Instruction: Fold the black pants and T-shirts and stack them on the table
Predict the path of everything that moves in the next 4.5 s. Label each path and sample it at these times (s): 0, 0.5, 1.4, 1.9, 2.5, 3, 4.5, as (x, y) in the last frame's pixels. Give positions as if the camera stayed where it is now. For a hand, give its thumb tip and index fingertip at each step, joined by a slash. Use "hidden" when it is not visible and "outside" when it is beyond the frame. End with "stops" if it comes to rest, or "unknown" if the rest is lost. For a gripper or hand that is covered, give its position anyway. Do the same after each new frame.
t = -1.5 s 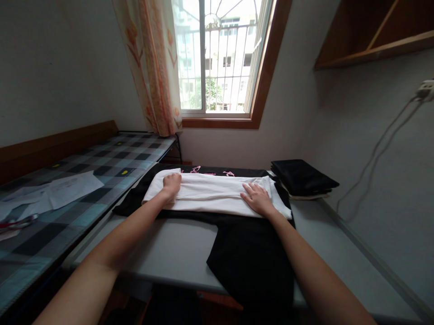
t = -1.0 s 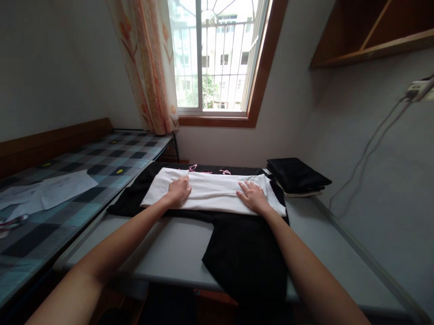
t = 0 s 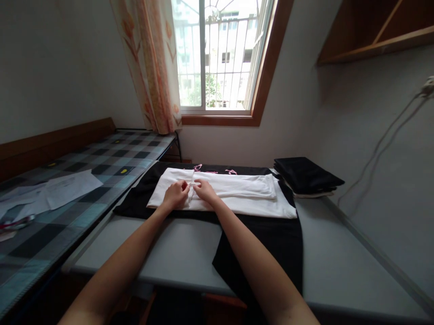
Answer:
right hand: (193, 186)/(191, 182) (194, 190)/(189, 185) (193, 191)/(188, 181) (194, 191)/(191, 179) (192, 195)/(183, 189) (188, 195)/(181, 196) (186, 191)/(183, 192)

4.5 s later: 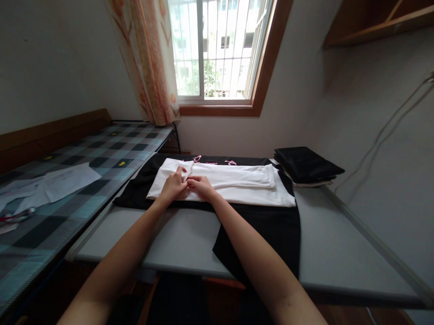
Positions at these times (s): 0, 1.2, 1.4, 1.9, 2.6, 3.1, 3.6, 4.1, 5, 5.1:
left hand: (187, 181)/(187, 173) (189, 180)/(191, 177) (185, 176)/(186, 176) (187, 178)/(186, 173) (189, 177)/(188, 172) (192, 174)/(188, 172) (192, 185)/(189, 175) (193, 185)/(194, 181) (186, 173)/(186, 165) (186, 177)/(186, 167)
right hand: (186, 182)/(183, 183) (188, 182)/(184, 183) (187, 182)/(184, 182) (188, 182)/(187, 184) (187, 182)/(182, 183) (187, 182)/(192, 179) (205, 175)/(202, 173) (203, 178)/(200, 177) (190, 180)/(189, 170) (188, 186)/(190, 173)

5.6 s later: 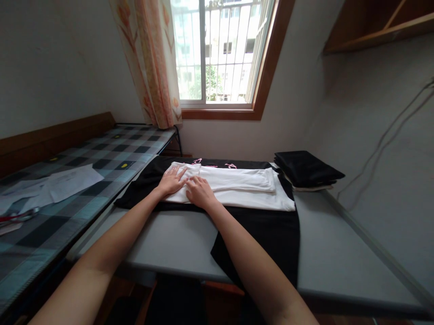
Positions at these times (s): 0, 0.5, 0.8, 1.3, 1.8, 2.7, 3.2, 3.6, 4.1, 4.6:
left hand: (187, 179)/(186, 168) (187, 178)/(186, 168) (187, 178)/(186, 168) (187, 178)/(186, 168) (198, 175)/(197, 167) (200, 182)/(204, 172) (201, 183)/(203, 170) (200, 183)/(196, 167) (203, 185)/(198, 170) (199, 184)/(202, 174)
right hand: (188, 190)/(185, 185) (189, 192)/(196, 196) (190, 200)/(195, 201) (187, 188)/(189, 192) (207, 173)/(206, 181) (218, 176)/(216, 182) (217, 177)/(216, 182) (217, 177)/(216, 182) (217, 177)/(216, 182) (215, 180)/(215, 184)

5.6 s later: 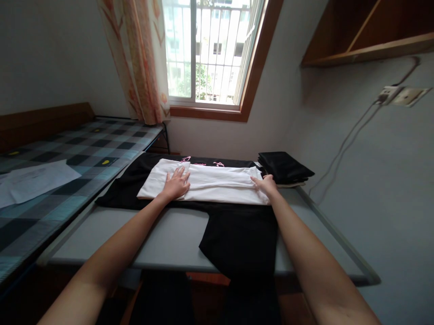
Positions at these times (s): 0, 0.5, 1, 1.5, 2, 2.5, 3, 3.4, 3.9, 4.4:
white T-shirt: (205, 182) (204, 182) (202, 182) (191, 180) (191, 179) (190, 179) stops
left hand: (189, 182)/(190, 172) (188, 182)/(190, 173) (193, 182)/(196, 176) (200, 182)/(200, 178) (208, 204)/(211, 188) (205, 196)/(210, 197) (199, 196)/(200, 197) (193, 197)/(195, 199) (193, 198)/(198, 198) (202, 190)/(203, 179)
right hand: (251, 178)/(262, 178) (250, 185)/(255, 182) (237, 168)/(239, 166) (217, 173)/(219, 172) (217, 182)/(224, 172) (213, 166)/(211, 162) (208, 158)/(209, 159) (204, 161)/(205, 162) (210, 174)/(210, 165) (207, 177)/(207, 169)

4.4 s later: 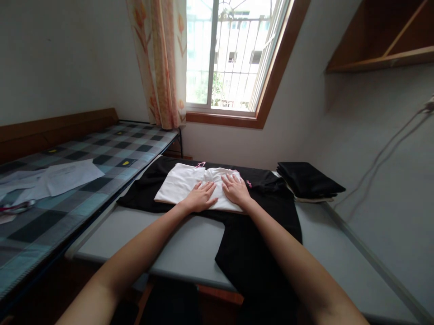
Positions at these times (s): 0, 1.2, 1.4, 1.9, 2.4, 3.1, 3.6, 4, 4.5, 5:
white T-shirt: (203, 186) (203, 187) (203, 187) (204, 187) (210, 186) (246, 192) (242, 188) (220, 191) (221, 188) (221, 187)
left hand: (218, 197)/(219, 186) (214, 192)/(216, 186) (214, 193)/(216, 186) (218, 202)/(221, 189) (213, 184)/(214, 179) (216, 200)/(217, 191) (213, 186)/(214, 187) (203, 172)/(207, 176) (207, 184)/(206, 174) (208, 189)/(208, 177)
right hand: (223, 184)/(223, 176) (238, 184)/(240, 193) (239, 184)/(241, 192) (235, 185)/(240, 188) (244, 175)/(245, 179) (274, 190)/(279, 190) (258, 166)/(260, 166) (202, 181)/(205, 180) (235, 182)/(237, 176) (231, 184)/(233, 176)

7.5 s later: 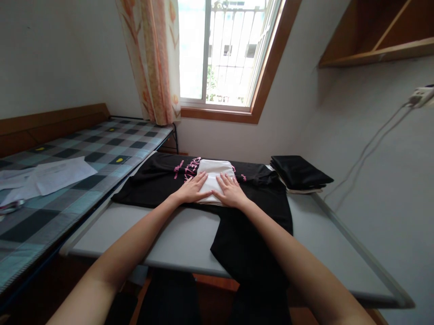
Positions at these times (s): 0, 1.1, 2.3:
left hand: (210, 192)/(210, 176) (233, 174)/(238, 173) (203, 174)/(203, 169)
right hand: (211, 192)/(216, 177) (223, 188)/(230, 177) (233, 188)/(232, 185)

